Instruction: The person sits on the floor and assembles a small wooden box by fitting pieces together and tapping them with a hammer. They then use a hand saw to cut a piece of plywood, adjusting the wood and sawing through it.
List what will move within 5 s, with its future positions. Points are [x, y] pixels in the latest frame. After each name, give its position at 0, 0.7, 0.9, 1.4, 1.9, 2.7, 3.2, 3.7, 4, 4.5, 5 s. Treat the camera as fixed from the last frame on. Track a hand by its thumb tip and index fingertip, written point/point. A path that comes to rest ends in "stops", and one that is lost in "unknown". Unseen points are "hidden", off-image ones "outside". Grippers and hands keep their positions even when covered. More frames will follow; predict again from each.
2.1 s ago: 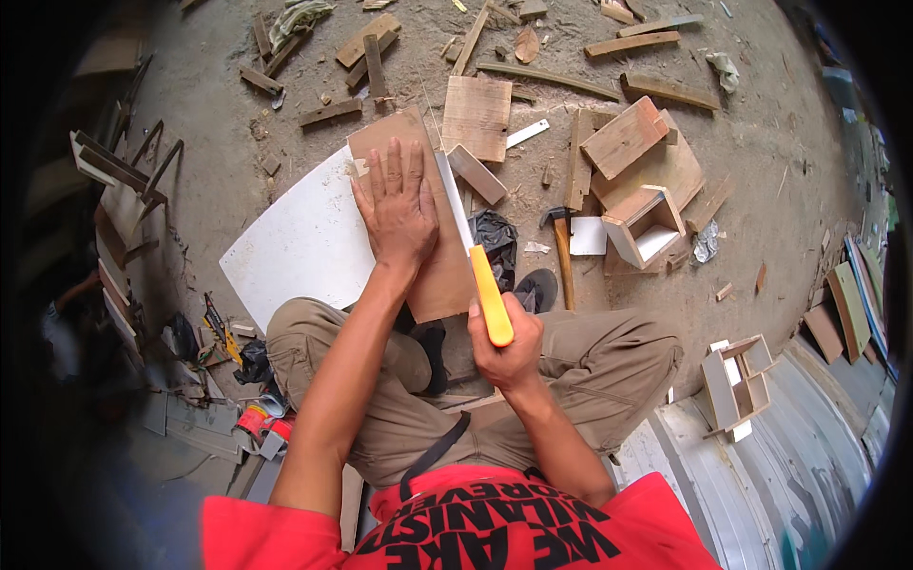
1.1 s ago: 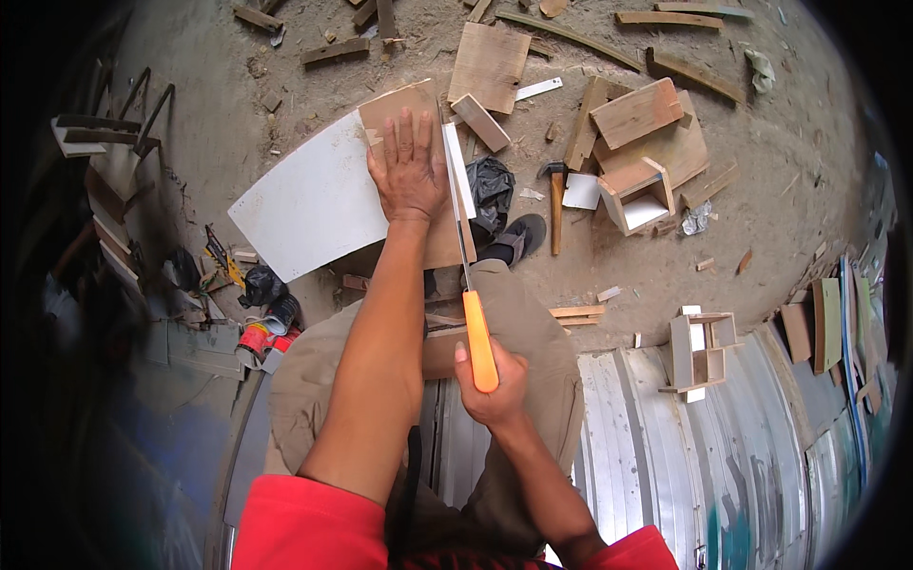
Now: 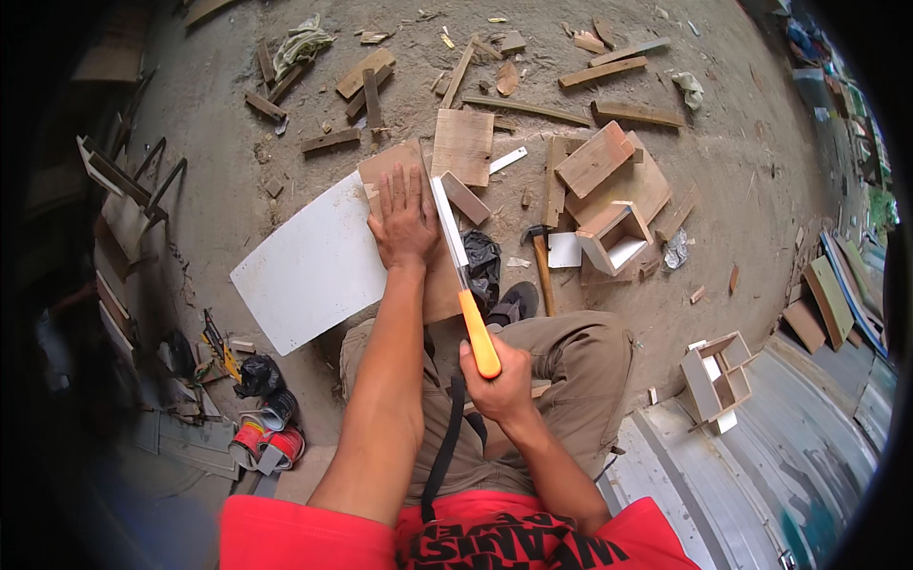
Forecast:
hand saw with orange handle: [462, 281] [468, 290] [450, 239] [455, 275] [485, 306] [441, 220] [447, 234] [443, 213] [443, 197] [440, 183] [434, 183]
left hand: [426, 204]/[416, 168] [422, 202]/[412, 168] [422, 204]/[412, 168] [424, 224]/[411, 185] [428, 228]/[415, 187] [434, 224]/[422, 184] [429, 224]/[418, 184] [427, 227]/[418, 188] [427, 224]/[417, 185] [429, 228]/[418, 188] [425, 220]/[415, 183]
right hand: [465, 343]/[474, 354] [466, 358]/[473, 353] [453, 314]/[462, 314] [462, 352]/[468, 356] [476, 365]/[481, 362] [441, 283]/[447, 290] [443, 297]/[454, 308] [443, 276]/[452, 292] [443, 264]/[454, 281] [439, 254]/[446, 264] [434, 250]/[443, 261]

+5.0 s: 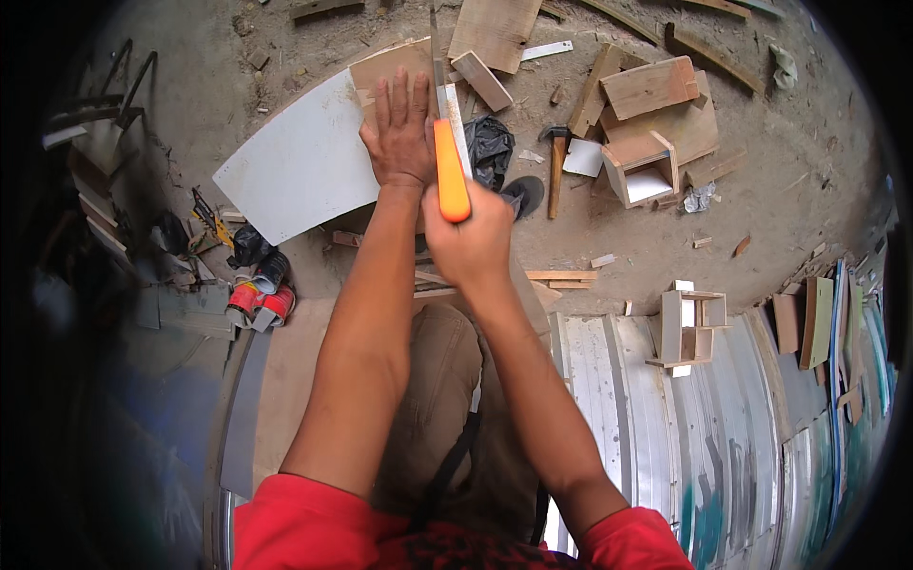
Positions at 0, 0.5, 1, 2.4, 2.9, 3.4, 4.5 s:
hand saw with orange handle: [442, 114] [444, 116] [470, 75] [483, 107] [466, 230] [463, 316] [459, 282]
left hand: [430, 119]/[422, 78] [431, 121]/[424, 80] [442, 115]/[437, 72] [418, 80]/[347, 86] [422, 86]/[352, 91] stops
right hand: [433, 205]/[442, 213] [435, 204]/[442, 208] [448, 136]/[453, 152] [449, 164]/[467, 148] [448, 300]/[458, 309] [447, 390]/[455, 392] [450, 347]/[453, 344]

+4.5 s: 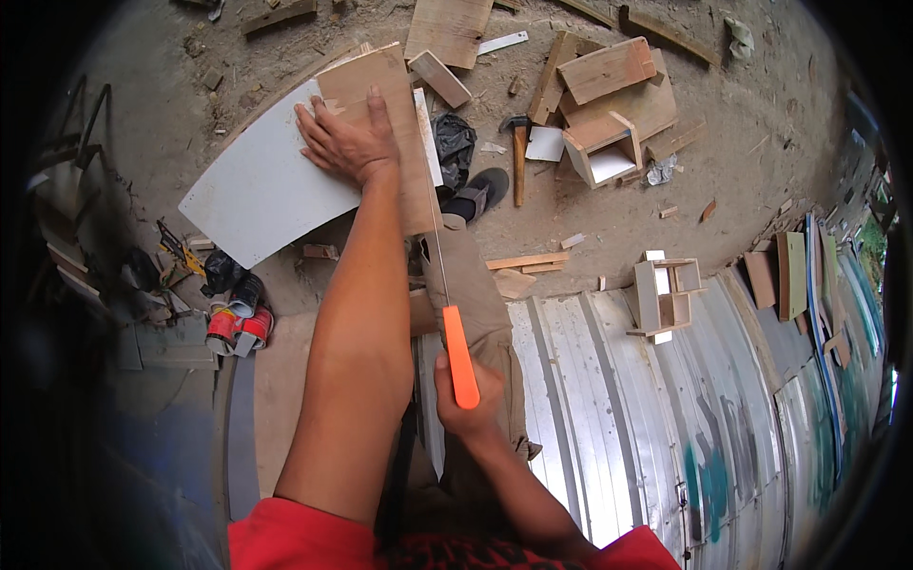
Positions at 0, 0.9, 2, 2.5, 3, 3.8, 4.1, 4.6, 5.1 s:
hand saw with orange handle: [445, 285] [428, 84] [431, 84] [580, 169] [591, 137] [596, 99] stops
plywood panel with white boards attached: [387, 137] [384, 122] [380, 120] [516, 104] [552, 78] [534, 78] [537, 71] [526, 69] [496, 86]
left hand: [384, 89]/[313, 98] [391, 80]/[321, 85] [391, 82]/[321, 89] [519, 60]/[457, 32] [378, 123]/[359, 81] [387, 135]/[348, 105] [387, 135]/[334, 112] unknown
right hand: [439, 348]/[441, 345] [416, 151]/[423, 167] [418, 148]/[426, 166] [557, 256]/[554, 269] [560, 207]/[567, 216] [512, 138]/[532, 104] [521, 110]/[578, 98] [523, 101]/[560, 87] [488, 126]/[519, 109]

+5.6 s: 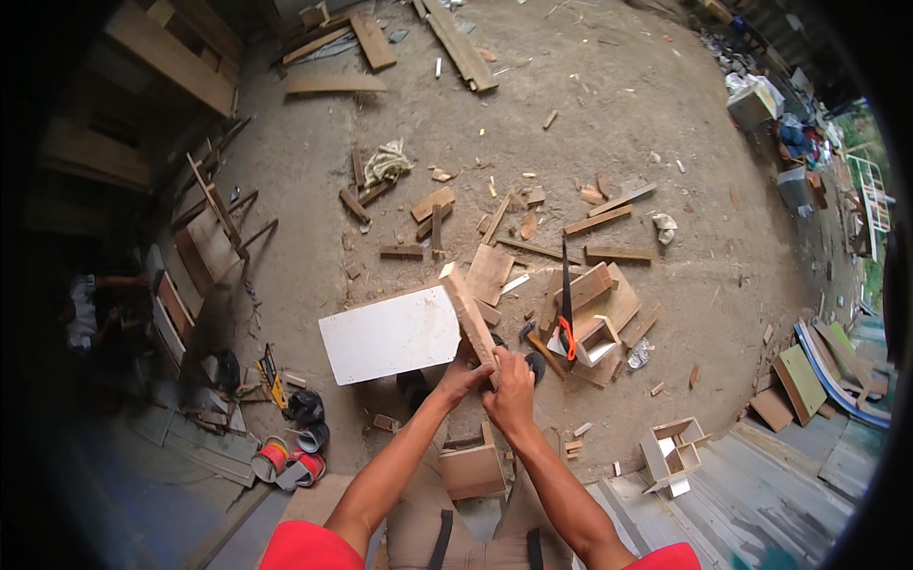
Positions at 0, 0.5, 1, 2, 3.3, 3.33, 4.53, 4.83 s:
plywood panel with white boards attached: [469, 316] [384, 398] [302, 491] [326, 478] [285, 481] [285, 479] [289, 455] [280, 452]
left hand: [493, 366]/[477, 334] [336, 420]/[405, 383] [204, 509]/[303, 446] [238, 463]/[284, 432] [204, 472]/[219, 442] [204, 472]/[219, 441] [219, 427]/[236, 414] [213, 424]/[231, 408]
right hand: [488, 384]/[497, 350] [362, 496]/[408, 421] outside/[382, 538] outside/[347, 565] [315, 559]/[315, 531] [314, 558]/[315, 530] [319, 524]/[304, 474] [305, 519]/[293, 470]

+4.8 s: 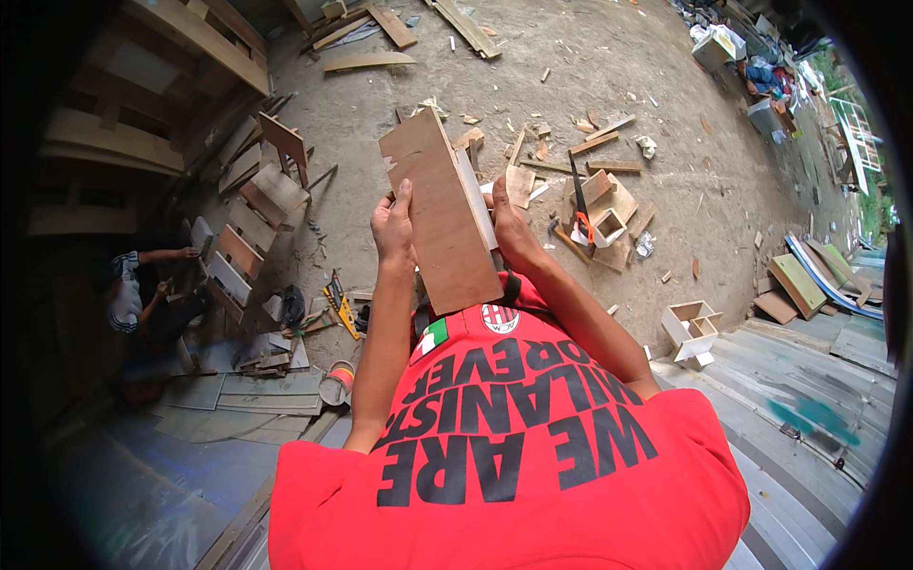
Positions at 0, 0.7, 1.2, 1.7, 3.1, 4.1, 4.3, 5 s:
hand saw with orange handle: [581, 201] [581, 201] [581, 201] [581, 201] [581, 201] [586, 209] [588, 208] [526, 191]
plywood panel with white boards attached: [441, 214] [440, 213] [440, 210] [473, 244] [494, 215] stops
left hand: [406, 183]/[411, 183] [403, 183]/[410, 181] [406, 183]/[408, 180] [453, 232]/[449, 231] [487, 204]/[467, 195] [492, 201]/[482, 187] stops
right hand: [499, 181]/[462, 205] [480, 195]/[463, 213] [462, 208]/[462, 209] [492, 251]/[501, 244] [502, 219]/[509, 215] [581, 236]/[585, 233] [577, 237]/[582, 233] [530, 233]/[537, 235]

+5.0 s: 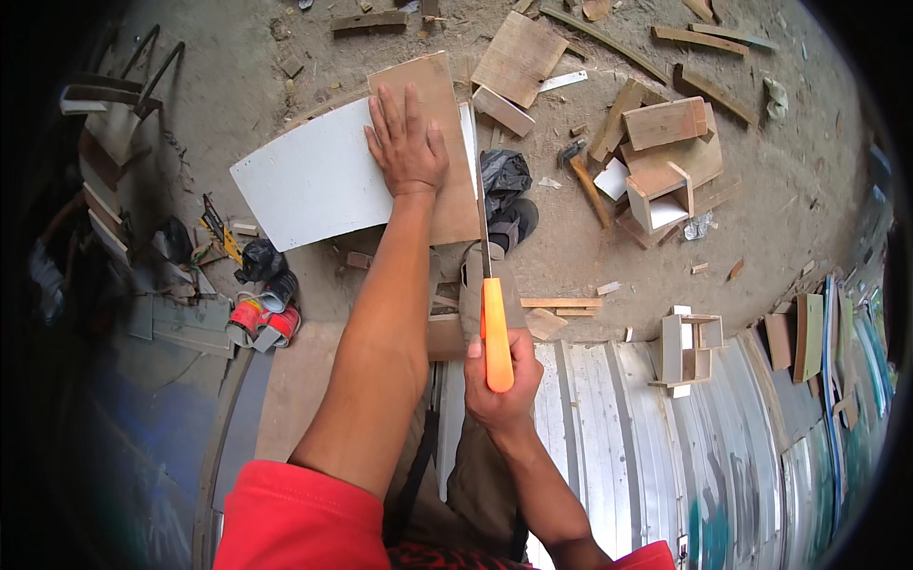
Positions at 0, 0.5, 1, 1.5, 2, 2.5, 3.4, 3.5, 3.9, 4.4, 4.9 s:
hand saw with orange handle: [486, 264] [485, 290] [480, 304] [468, 281] [473, 294] [487, 330] [464, 115] [470, 136] [459, 113] [466, 160] [482, 251]
right hand: [469, 342]/[488, 347] [475, 361]/[488, 367] [470, 375]/[486, 380] [466, 347]/[474, 355] [463, 371]/[470, 379] [461, 414]/[474, 413] [451, 177]/[467, 198] [453, 213]/[468, 231] [462, 183]/[470, 198] [475, 226]/[483, 237] [494, 313]/[499, 319]

